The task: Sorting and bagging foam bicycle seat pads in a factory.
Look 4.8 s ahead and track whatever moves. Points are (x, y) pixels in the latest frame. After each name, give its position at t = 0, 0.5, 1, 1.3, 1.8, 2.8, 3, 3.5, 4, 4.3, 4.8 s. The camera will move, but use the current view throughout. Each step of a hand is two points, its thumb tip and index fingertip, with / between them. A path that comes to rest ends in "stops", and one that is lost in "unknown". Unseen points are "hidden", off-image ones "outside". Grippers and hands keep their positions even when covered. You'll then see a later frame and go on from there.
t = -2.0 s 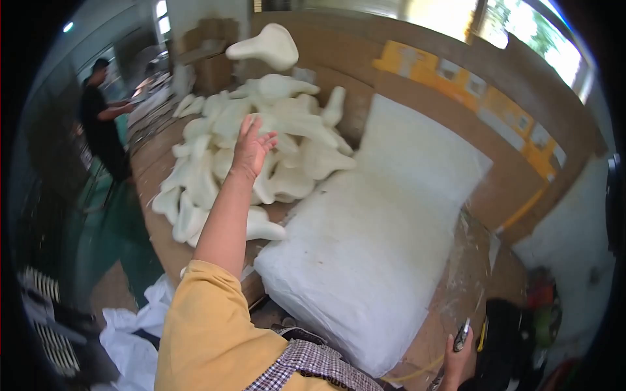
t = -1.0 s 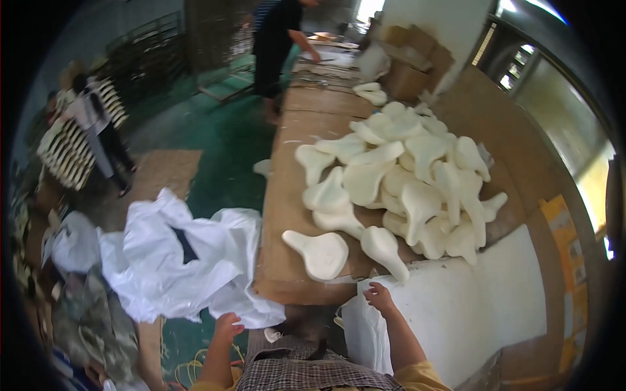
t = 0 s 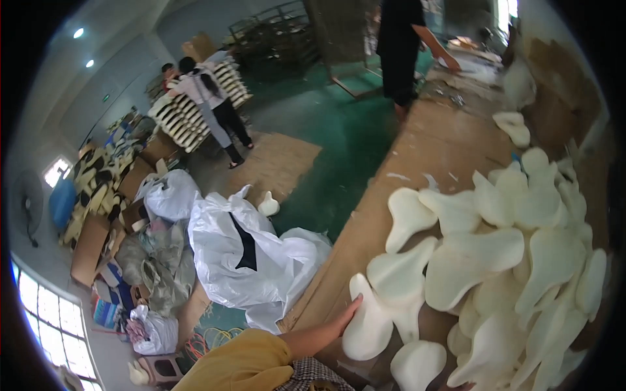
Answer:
white foam saddle pad: hidden hidden hidden hidden hidden (458, 281) (458, 281) (450, 295) (420, 324) (376, 341) (355, 328)
pile of white foam saddle pads: (499, 269) (502, 263) (531, 225) (528, 217) (530, 262) (536, 240) (521, 238) stops
white foam saddle pad: (368, 323) (406, 295) (455, 212) (452, 211) (452, 226) (418, 224) stops
white foam saddle pad: hidden hidden hidden hidden (522, 370) (522, 370) (522, 370) (492, 383) hidden hidden hidden
left hand: (364, 297)/(374, 306) (391, 260)/(404, 269) (440, 165)/(454, 180) (449, 177)/(458, 187) (435, 230)/(425, 213) (426, 267)/(420, 247) (428, 274)/(425, 251) (434, 295)/(433, 269) (394, 323)/(399, 303) (344, 337)/(358, 318) (277, 305)/(284, 305)
right hand: (460, 382)/(469, 376) (468, 378)/(470, 366) (576, 258)/(569, 260) (602, 202)/(603, 211) outside (594, 235)/(604, 232) (534, 376)/(537, 377) outside (480, 328)/(505, 297) (411, 339)/(446, 300) (333, 342)/(343, 332)

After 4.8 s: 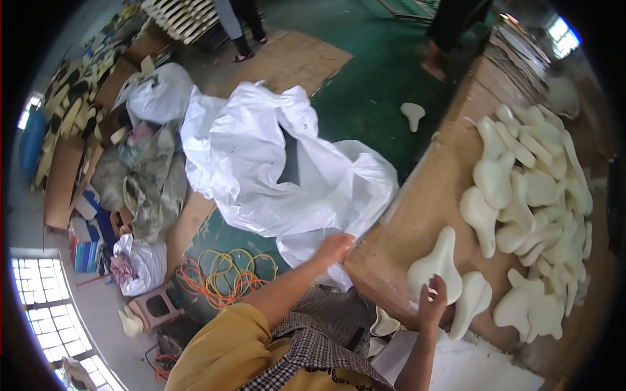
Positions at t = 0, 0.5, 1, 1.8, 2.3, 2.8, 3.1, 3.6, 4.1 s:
black plastic saddle base: hidden (292, 167) (296, 175) outside (408, 390) outside outside outside outside
left hand: (353, 242)/(354, 241) (298, 193)/(294, 193) (276, 202)/(276, 205) outside (413, 389)/(411, 387) outside outside outside (405, 266)/(389, 257)
right hand: (426, 287)/(436, 276) (354, 305)/(359, 295) outside outside outside outside outside outside outside

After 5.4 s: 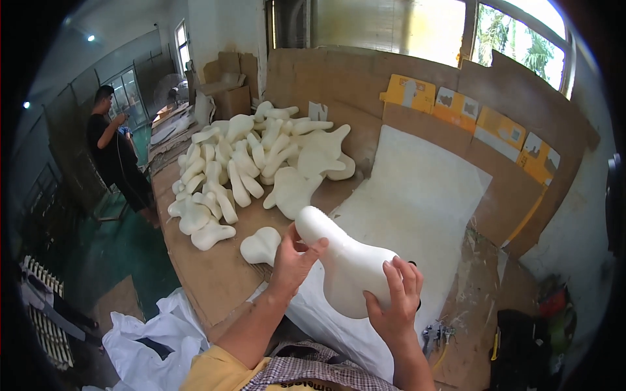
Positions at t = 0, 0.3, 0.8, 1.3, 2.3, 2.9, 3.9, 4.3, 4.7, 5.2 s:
black plastic saddle base: (415, 279) (415, 279) (415, 279) (415, 279) (415, 279) (415, 279) (346, 271) (339, 269) (375, 270) (354, 276)
white foam saddle pad: (350, 266) (359, 266) (360, 265) (357, 262) (349, 275) (318, 303) (322, 268) (325, 268) (354, 278) (348, 300)
left hand: (323, 241)/(309, 225) (338, 237)/(326, 229) (341, 239)/(326, 228) (344, 248)/(330, 236) (340, 256)/(343, 258) (303, 306)/(305, 302) (309, 279)/(316, 272) (311, 274)/(318, 267) (340, 291)/(337, 264) (340, 249)/(332, 236)
right hand: (375, 294)/(387, 265) (383, 294)/(396, 265) (385, 291)/(397, 261) (379, 287)/(379, 265) (351, 308)/(339, 294) (404, 303)/(404, 303) (387, 282)/(388, 265) (377, 284)/(378, 268) (397, 282)/(373, 279) (359, 311)/(341, 311)

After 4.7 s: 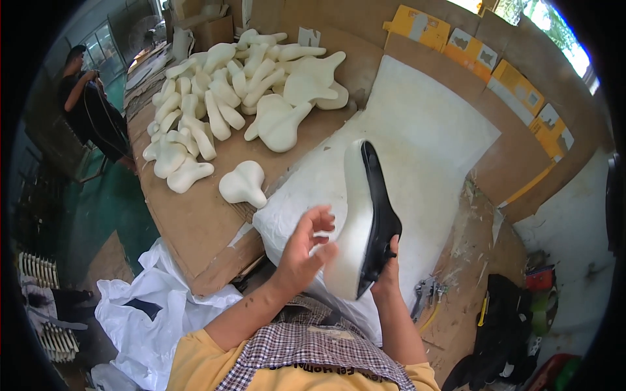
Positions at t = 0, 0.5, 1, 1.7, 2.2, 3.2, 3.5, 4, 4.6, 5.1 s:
black plastic saddle base: (379, 223) (358, 237) (363, 245) (354, 252) (358, 231) hidden hidden hidden hidden hidden
white foam saddle pad: (352, 230) (346, 262) (343, 265) (323, 264) (341, 254) (296, 280) (304, 286) (303, 291) (308, 288) (313, 288)
left hand: (337, 250)/(332, 212) (338, 195)/(326, 176) (358, 217)/(334, 178) (352, 223)/(319, 181) (340, 216)/(317, 180) (297, 209)/(275, 192) (294, 227)/(299, 218) (301, 236)/(302, 230) (309, 237)/(305, 230) (316, 237)/(311, 230)
right hand: (398, 234)/(370, 227) (353, 264)/(333, 263) (363, 258)/(333, 258) (378, 249)/(357, 241) (376, 246)/(354, 238) (302, 275)/(319, 224) (313, 275)/(320, 246) (319, 274)/(318, 254) (331, 274)/(324, 261) (342, 273)/(326, 261)

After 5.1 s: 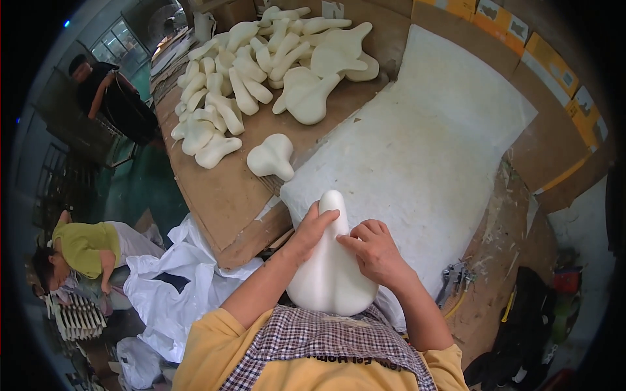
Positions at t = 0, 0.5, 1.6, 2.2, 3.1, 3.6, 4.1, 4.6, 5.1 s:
white foam saddle pad: (331, 266) (334, 264) (293, 266) (220, 230) (219, 209) stops
left hand: (336, 212)/(333, 205) (338, 210)/(335, 201) (281, 232)/(282, 222) (197, 264)/(200, 260) (236, 297)/(236, 298) (234, 293)/(233, 294) (226, 237)/(216, 227) (227, 236)/(215, 228) (227, 242)/(214, 238)
right hand: (361, 251)/(344, 238) (347, 236)/(358, 195) (327, 273)/(342, 235) (240, 226)/(253, 202) (235, 205)/(230, 197) (233, 208)/(225, 199) (235, 207)/(229, 190) (235, 207)/(227, 198) (243, 197)/(236, 183)

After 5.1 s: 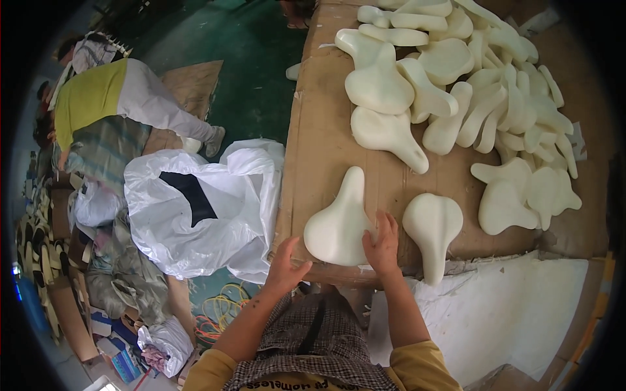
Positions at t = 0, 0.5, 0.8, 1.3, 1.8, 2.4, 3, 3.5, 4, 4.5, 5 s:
white foam saddle pad: (340, 225) (339, 225) (338, 226) (338, 226) (339, 226) (338, 227) (350, 225) (368, 205) stops
left hand: (309, 265)/(296, 239) (316, 263)/(303, 239) (315, 262)/(303, 239) (315, 261)/(304, 239) (316, 262)/(304, 239) (317, 258)/(300, 238) (324, 256)/(315, 242) (305, 234)/(300, 224) (217, 297)/(231, 289) (178, 326)/(181, 312) unknown
right hand: (371, 234)/(381, 213) (363, 225)/(366, 209) (360, 224)/(364, 210) (369, 221)/(367, 209) (374, 221)/(370, 209) (366, 225)/(360, 207) (386, 229)/(391, 215) (330, 249)/(326, 232) (266, 293)/(268, 286) (202, 346)/(187, 335) (244, 272)/(233, 261)

